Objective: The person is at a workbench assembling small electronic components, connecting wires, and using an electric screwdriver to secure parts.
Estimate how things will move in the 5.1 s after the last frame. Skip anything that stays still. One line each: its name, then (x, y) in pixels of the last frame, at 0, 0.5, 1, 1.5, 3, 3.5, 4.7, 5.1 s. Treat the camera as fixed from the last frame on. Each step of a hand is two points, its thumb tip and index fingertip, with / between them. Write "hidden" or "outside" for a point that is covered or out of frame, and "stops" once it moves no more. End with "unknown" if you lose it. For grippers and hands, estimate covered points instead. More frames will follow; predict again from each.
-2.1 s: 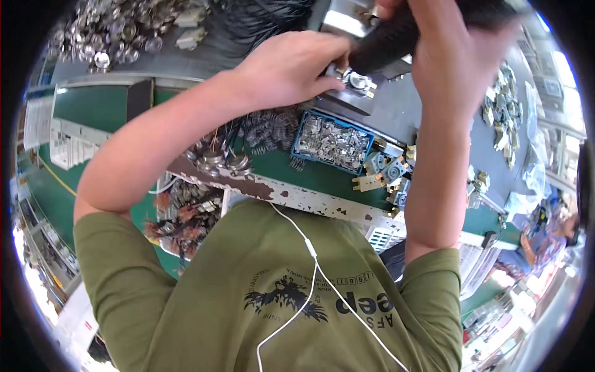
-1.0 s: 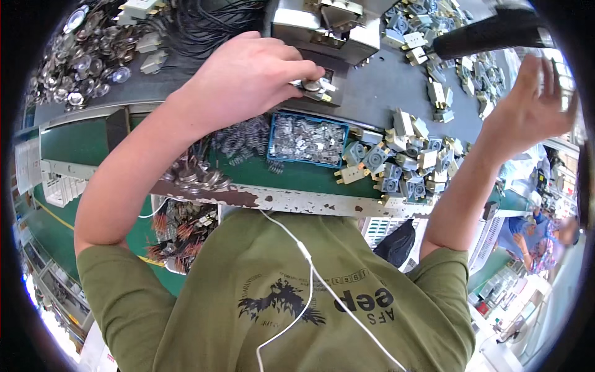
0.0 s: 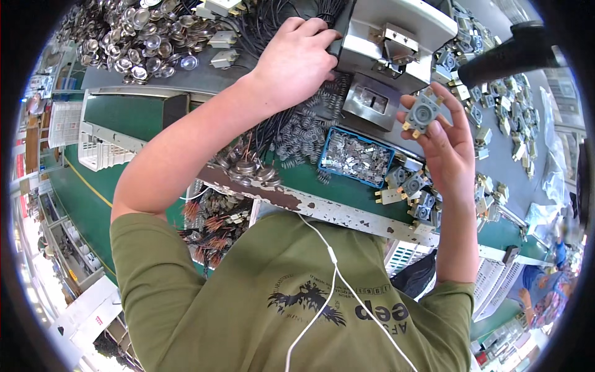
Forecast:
grey thermostat housing: (423, 113) (394, 109) (373, 98) (375, 99) (375, 99) (375, 99) (381, 102) (380, 101)
metal disc with black-sleeved wire: hidden hidden hidden (321, 190) (293, 183) hidden (376, 155) (399, 177)
bundle of black wires with metal discs: (293, 60) (283, 89) (275, 100) (284, 76) (266, 71) (279, 91) (286, 51) (286, 51)
left hand: (327, 72)/(324, 63) (320, 47)/(326, 34) (275, 87)/(283, 86) (244, 119)/(242, 123) (248, 72)/(236, 73) (294, 78)/(305, 59) (371, 101)/(369, 93) (364, 130)/(365, 115)
right hand: (433, 122)/(430, 81) (392, 121)/(400, 101) (381, 119)/(373, 105) (304, 137)/(304, 144) (301, 110)/(304, 117) (407, 128)/(406, 110) (371, 162)/(373, 136) (407, 165)/(413, 140)

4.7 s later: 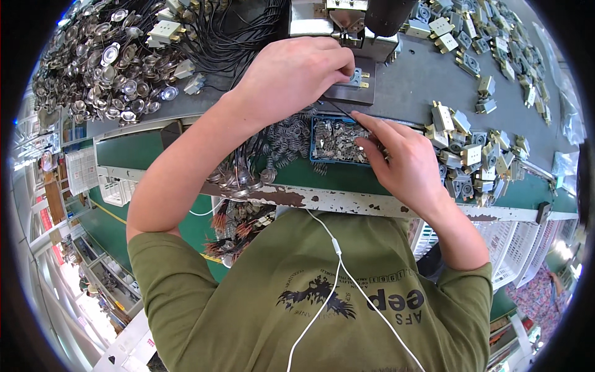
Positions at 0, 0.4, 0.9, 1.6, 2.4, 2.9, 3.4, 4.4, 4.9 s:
metal disc with black-sleeved wire: (364, 135) (390, 153) (368, 164) (412, 126) (375, 85) (360, 119) (361, 91) (352, 104) (360, 66)
left hand: (344, 79)/(339, 71) (339, 113)/(337, 96) (324, 129)/(319, 121) (354, 115)/(360, 100) (320, 79)/(321, 75) (322, 105)/(322, 97) (305, 87)/(316, 78) (333, 109)/(322, 90) (340, 82)/(354, 57)
right hand: (363, 143)/(357, 114) (399, 137)/(395, 110) (361, 69)/(359, 63) (392, 132)/(401, 101) (393, 79)/(360, 68) (364, 113)/(353, 111) (358, 82)/(349, 81) (359, 115)/(349, 87) (384, 96)/(381, 63)

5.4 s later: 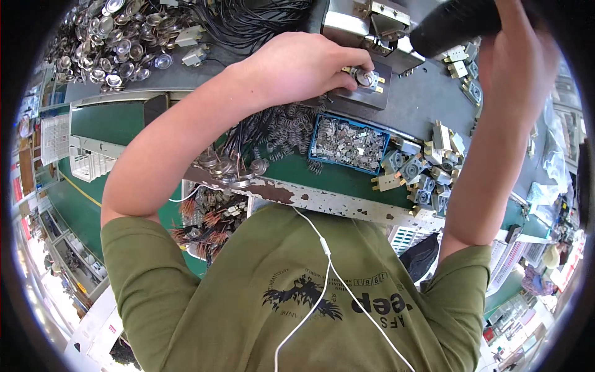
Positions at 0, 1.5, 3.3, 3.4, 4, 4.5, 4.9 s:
black electric screwdriver: (465, 22) outside (482, 86) (477, 84) (505, 36) (488, 3) (491, 36)
left hand: (350, 87)/(360, 70) (350, 88)/(366, 71) (358, 99)/(377, 89) (358, 114)/(371, 108) (357, 157)/(359, 150) (359, 152)/(368, 146) (358, 85)/(352, 78)

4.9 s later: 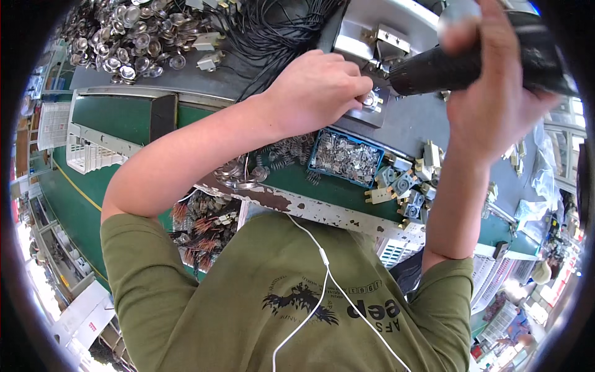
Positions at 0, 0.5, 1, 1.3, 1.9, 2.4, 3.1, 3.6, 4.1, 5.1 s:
black electric screwdriver: (474, 63) (451, 71) (446, 47) (422, 40) (468, 52) (468, 45) stops
grey thermostat housing: (370, 100) (366, 101) (368, 104) (366, 100) (361, 104) (359, 108) hidden hidden hidden hidden
grey thermostat housing: hidden hidden hidden hidden hidden hidden (447, 123) (395, 107) (375, 110) (364, 98)
bundle of black wires with metal discs: (274, 46) (274, 46) (274, 46) (274, 46) (274, 46) (274, 46) (270, 64) (273, 96) (264, 104) (272, 97)
left hand: (358, 104)/(354, 97) (347, 105)/(347, 99) (344, 105)/(345, 99) (353, 97)/(347, 84) (347, 107)/(346, 85) (335, 95)/(356, 82) (309, 65)/(307, 61) (319, 52)/(321, 41) (292, 55)/(295, 45) (237, 117)/(235, 119)
right hand: (470, 12)/(486, 6) (432, 13)/(449, 3) (408, 9)/outside outside outside (509, 75)/(548, 82) (450, 127)/(455, 95) (391, 120)/(394, 99) (381, 131)/(371, 109) (287, 131)/(294, 135)

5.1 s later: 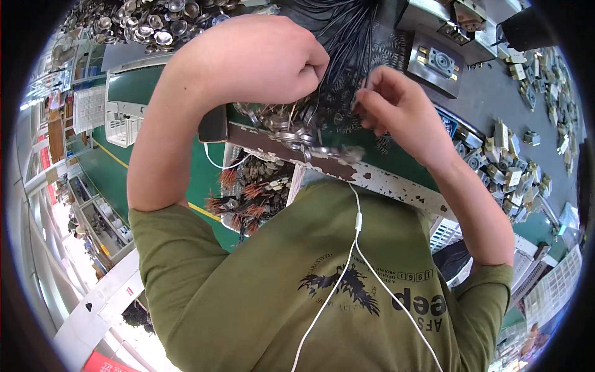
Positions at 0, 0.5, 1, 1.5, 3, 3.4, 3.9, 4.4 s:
metal disc with black-sleeved wire: (351, 153) (386, 166) (466, 133) (434, 147) (476, 87) (507, 81) (461, 98) (464, 92)
bundle of black wires with metal discs: (342, 51) outside stops
left hand: (298, 74)/(295, 77) (337, 123)/(345, 115) (413, 51)/(417, 42) (435, 65)/(434, 53) (436, 79)/(424, 67) (430, 79)/(435, 75) (401, 78)/(409, 75) (424, 93)/(403, 71)
right hand: (356, 92)/(363, 97) (393, 98)/(379, 84) (450, 125)/(430, 91) (422, 143)/(414, 116) (476, 92)/(468, 70) (506, 94)/(499, 59) (460, 105)/(452, 95) (466, 100)/(470, 69)

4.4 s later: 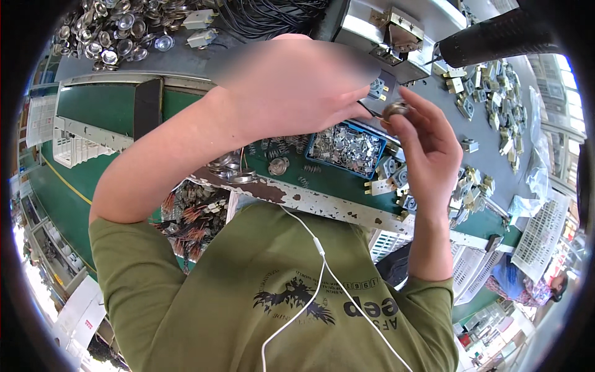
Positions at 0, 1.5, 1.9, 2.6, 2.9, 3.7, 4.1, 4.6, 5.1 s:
black electric screwdriver: (497, 37) (497, 37) (507, 62) (502, 47) (500, 43) (496, 36) (502, 83) (484, 75) (475, 64)
metal disc with black-sleeved wire: (395, 112) (370, 84) (366, 84) (372, 87) stops
left hand: (353, 114)/(333, 94) (357, 89)/(362, 75) (355, 93)/(362, 76) (358, 91)/(367, 77) (357, 94)/(367, 78) (356, 88)/(363, 77) (360, 93)/(369, 76) stops

